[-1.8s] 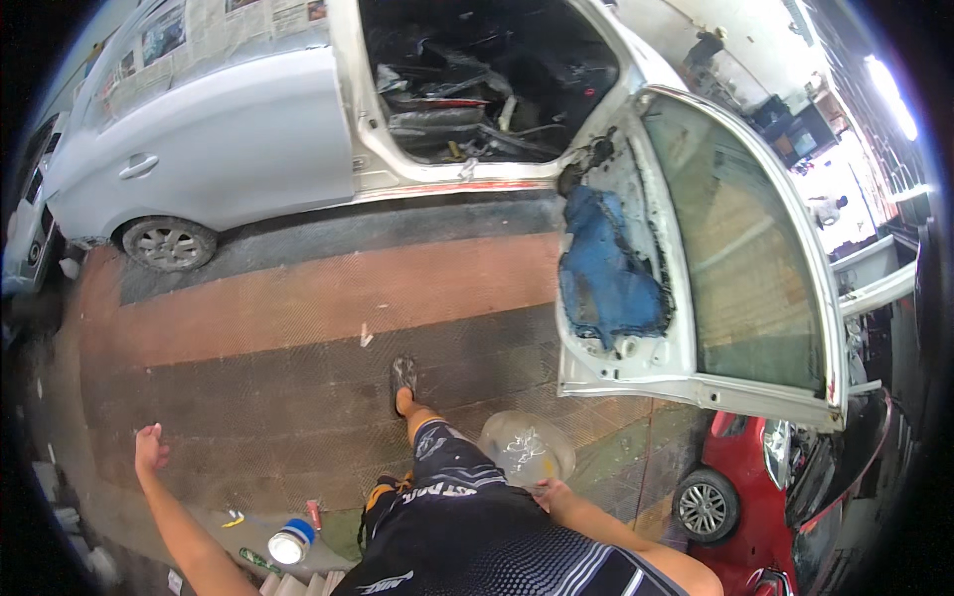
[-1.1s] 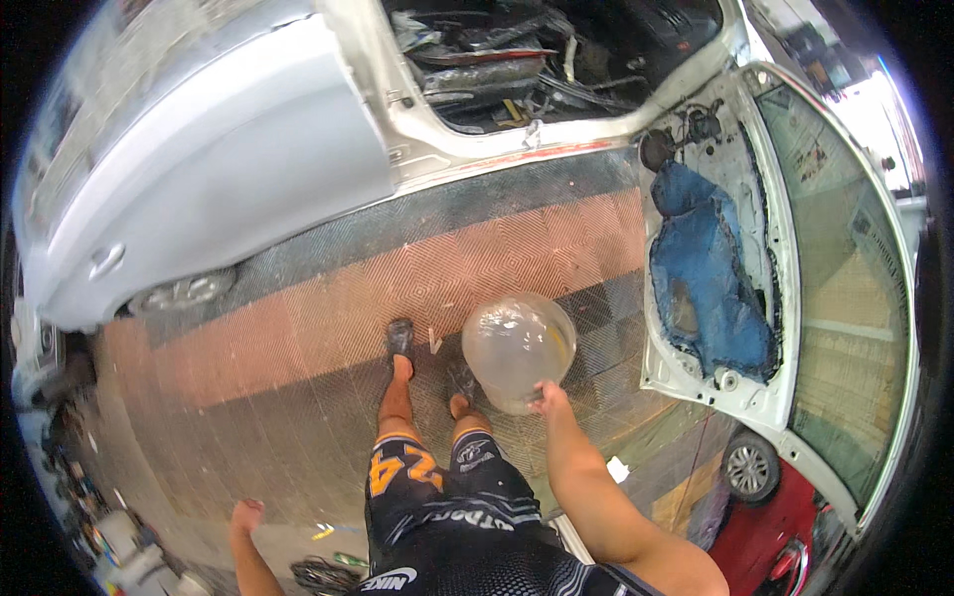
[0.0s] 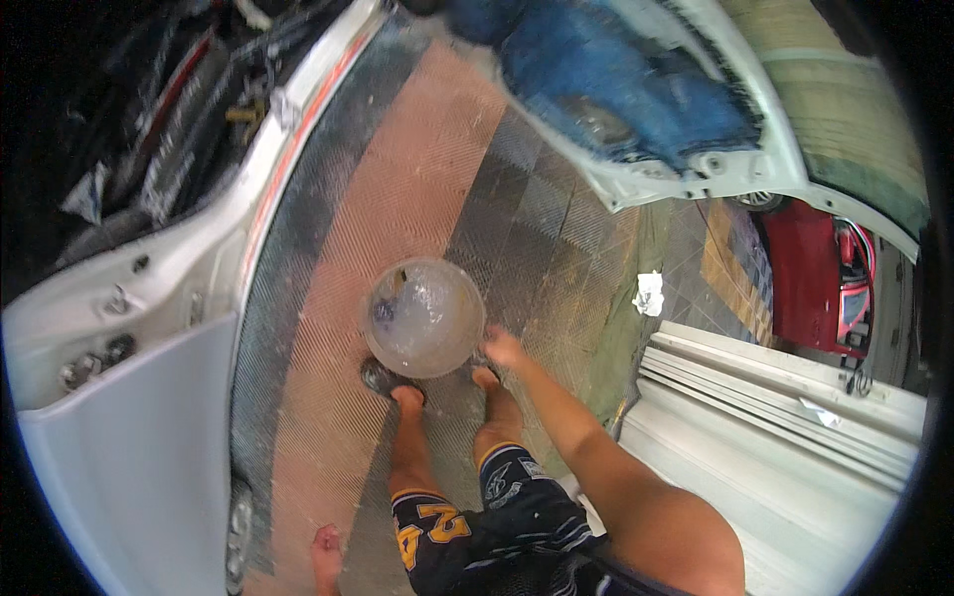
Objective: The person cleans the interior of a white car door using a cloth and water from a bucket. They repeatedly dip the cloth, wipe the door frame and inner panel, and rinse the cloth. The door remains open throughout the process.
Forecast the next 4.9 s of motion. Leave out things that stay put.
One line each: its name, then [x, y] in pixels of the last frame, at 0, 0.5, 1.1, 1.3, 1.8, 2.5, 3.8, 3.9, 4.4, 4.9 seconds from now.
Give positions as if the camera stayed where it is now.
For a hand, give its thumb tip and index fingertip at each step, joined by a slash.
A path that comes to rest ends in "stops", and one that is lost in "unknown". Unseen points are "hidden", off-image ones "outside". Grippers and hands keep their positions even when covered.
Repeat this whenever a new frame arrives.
white car door: [715, 82] [715, 82] [715, 82] [715, 82] [715, 82] [715, 82] [715, 82] [715, 82] [729, 53] [705, 54]
left hand: [335, 535]/[337, 532] [280, 452]/[279, 454] [407, 366]/[390, 360] [424, 382]/[409, 377] [420, 429]/[411, 432] [432, 202]/[414, 202] [457, 94]/[451, 95] [466, 94]/[461, 96] [368, 153]/[362, 147] [388, 170]/[376, 170]
right hand: [480, 346]/[485, 335] [539, 440]/[537, 419] [632, 331]/[627, 331] [647, 343]/[646, 351] [632, 258]/[624, 254] [594, 362]/[590, 366] [846, 288]/[841, 297] [898, 306]/[890, 311] unknown

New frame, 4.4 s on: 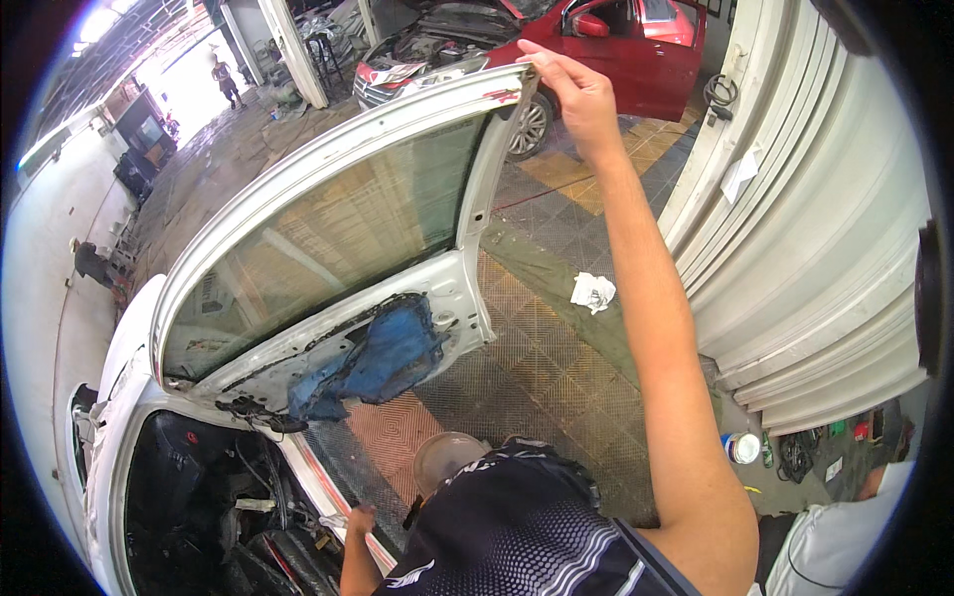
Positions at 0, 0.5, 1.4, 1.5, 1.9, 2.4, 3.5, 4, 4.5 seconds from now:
olive and black sandpaper piece: hidden hidden [321, 541] [321, 541] [321, 541] [321, 541] [328, 549] [310, 513] [337, 476]
olive and black sandpaper piece: hidden hidden hidden hidden hidden hidden [344, 549] [343, 504] [363, 465]
left hand: [377, 510]/[373, 509] [391, 509]/[389, 512] [465, 567]/[464, 570] [460, 567]/[462, 570] [347, 579]/[348, 578] [390, 584]/[392, 585] [341, 550]/[345, 552] [345, 511]/[341, 507] [347, 473]/[336, 471]
right hand: [540, 58]/[525, 46] [533, 61]/[515, 55] [566, 146]/[563, 131] [554, 221]/[553, 215] [496, 437]/[502, 437] [518, 467]/[520, 467] [512, 503]/[517, 497] [346, 509]/[353, 500] [379, 451]/[372, 435]

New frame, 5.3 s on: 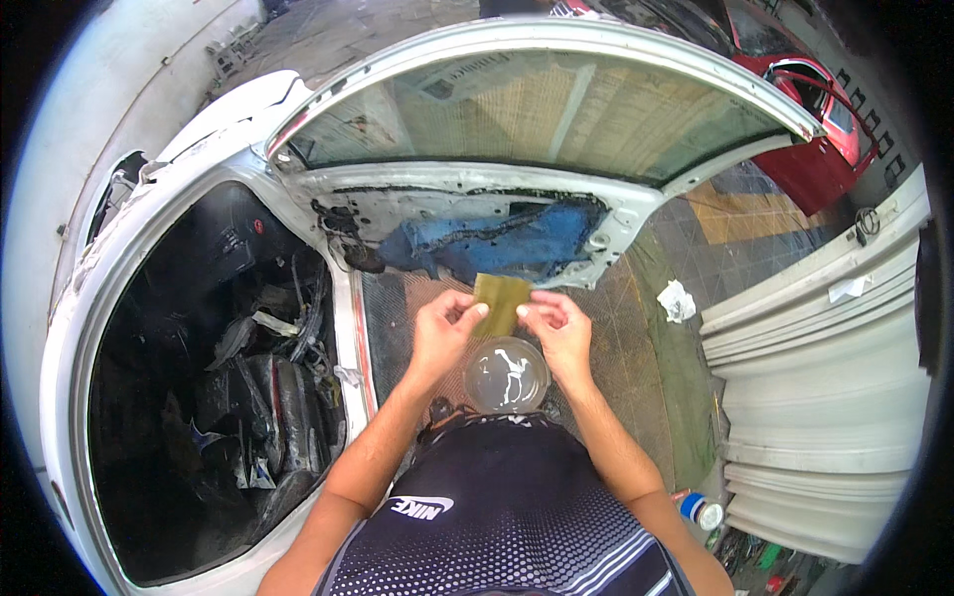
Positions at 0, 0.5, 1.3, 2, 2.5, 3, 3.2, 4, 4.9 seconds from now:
olive and black sandpaper piece: [501, 304] [477, 297] [435, 331] [447, 368] [497, 395] [491, 396] [461, 352] [357, 400] [478, 414]
olive and black sandpaper piece: [498, 304] [477, 299] [388, 333] [283, 418] [278, 380] [269, 393] [307, 365] [359, 377] [329, 389]
left hand: [485, 309]/[480, 306] [487, 330]/[485, 323] [367, 334]/[376, 339] [283, 425]/[281, 417] [277, 389]/[273, 382] [275, 395]/[269, 392] [302, 373]/[304, 373] [348, 384]/[350, 384] [333, 407]/[335, 425]
right hand: [523, 309]/[532, 301] [501, 316]/[502, 307] [472, 325]/[474, 318] [476, 356]/[475, 343] [534, 394]/[535, 384] [528, 399]/[534, 395] [489, 383]/[516, 366] [392, 403]/[383, 372] [507, 410]/[517, 397]

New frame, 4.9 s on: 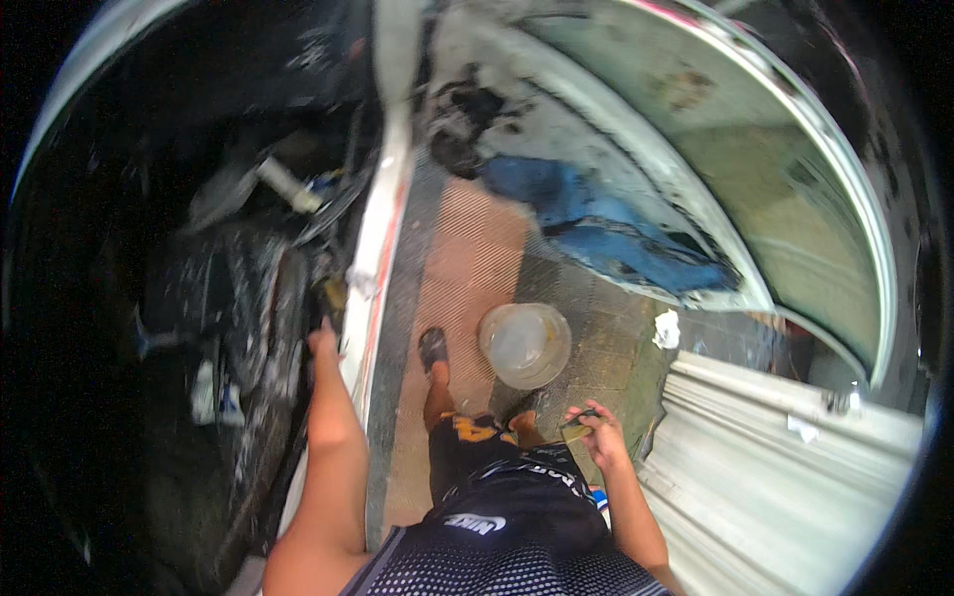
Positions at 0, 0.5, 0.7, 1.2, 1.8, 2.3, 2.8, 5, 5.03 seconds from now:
olive and black sandpaper piece: [578, 428] [585, 398] [594, 382] [665, 384] [599, 404] [520, 338] [544, 345] [711, 286] [716, 277]
left hand: [329, 314]/[319, 332] [571, 394]/[589, 382] [584, 384]/[585, 378] [666, 385]/[659, 380] [551, 384]/[552, 385] [491, 331]/[496, 335] [532, 340]/[522, 337] [715, 290]/[713, 275] [714, 273]/[710, 256]
right hand: [583, 417]/[587, 401] [598, 385]/[586, 372] [618, 392]/[602, 378] [666, 396]/[667, 392] [616, 401]/[610, 394] [522, 334]/[521, 336] [547, 342]/[545, 338] [735, 287]/[733, 271] [742, 286]/[740, 271]

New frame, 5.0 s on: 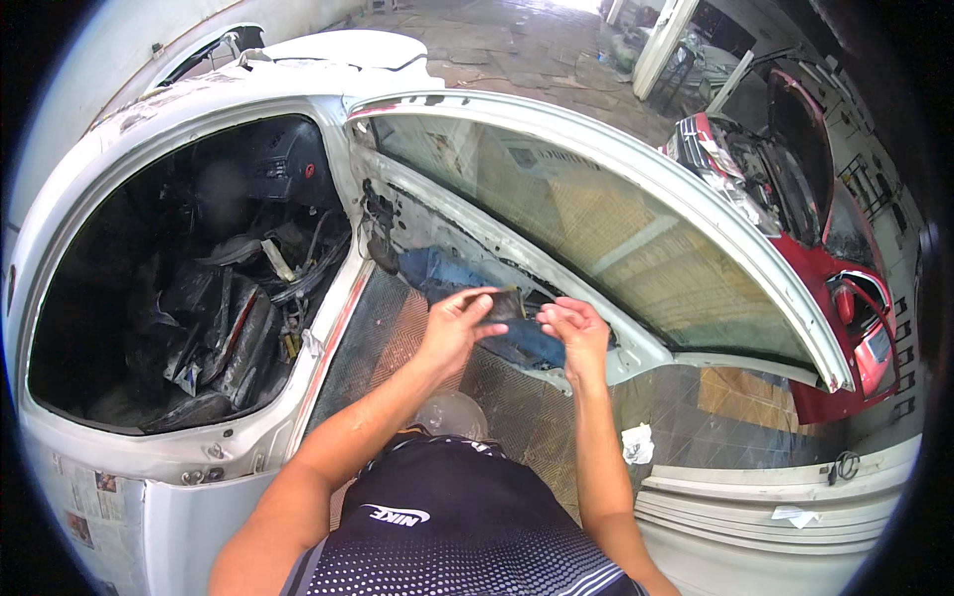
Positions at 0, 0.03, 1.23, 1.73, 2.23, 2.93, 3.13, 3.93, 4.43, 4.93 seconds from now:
olive and black sandpaper piece: [504, 305] [494, 290] [434, 102] [462, 101] [406, 109] [346, 120] [371, 111] [759, 275] [810, 349] [821, 365]
left hand: [488, 299]/[497, 290] [478, 281]/[485, 271] [460, 129]/[466, 110] [468, 128]/[475, 106] [405, 124]/[410, 110] [352, 130]/[354, 116] [372, 126]/[376, 114] [727, 292]/[751, 295] [785, 357]/[802, 367] [785, 360]/[806, 368]
right hand: [550, 311]/[556, 299] [557, 308]/[563, 296] [611, 453]/[611, 453] [591, 484]/[586, 485] [591, 505]/[588, 508] [577, 522]/[575, 526] [559, 550]/[558, 552] [566, 490]/[567, 488] [608, 511]/[605, 511] [613, 505]/[612, 505]

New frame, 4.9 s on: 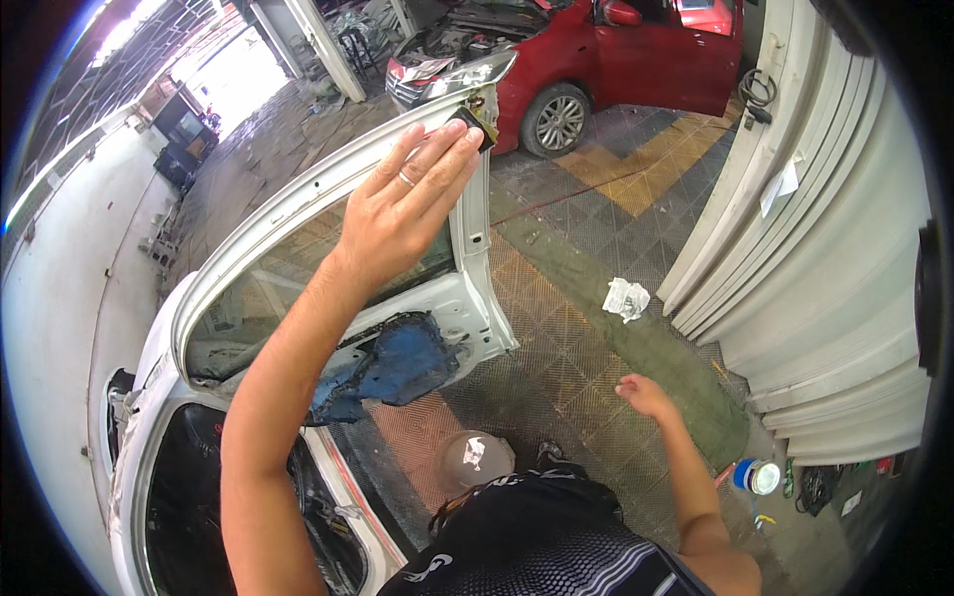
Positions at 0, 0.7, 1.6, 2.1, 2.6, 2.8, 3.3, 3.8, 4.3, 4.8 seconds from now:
olive and black sandpaper piece: [473, 128] [473, 125] [453, 390] [487, 421] [463, 426] [453, 429] [422, 437] [433, 411] [450, 408] [424, 403]
left hand: [422, 197]/[457, 159] [422, 187]/[453, 157] [445, 389]/[449, 380] [478, 421]/[475, 416] [451, 419]/[447, 416] [437, 426]/[432, 421] [411, 434]/[410, 425] [419, 416]/[422, 399] [439, 417]/[441, 410] [416, 403]/[417, 403]
right hand: [619, 389]/[626, 386] [632, 439]/[637, 441] [634, 472]/[634, 474] [517, 417]/[511, 401] [468, 425]/[469, 421] [458, 425]/[461, 418] [430, 437]/[433, 431] [439, 418]/[440, 411] [451, 411]/[463, 421] [431, 399]/[435, 400]

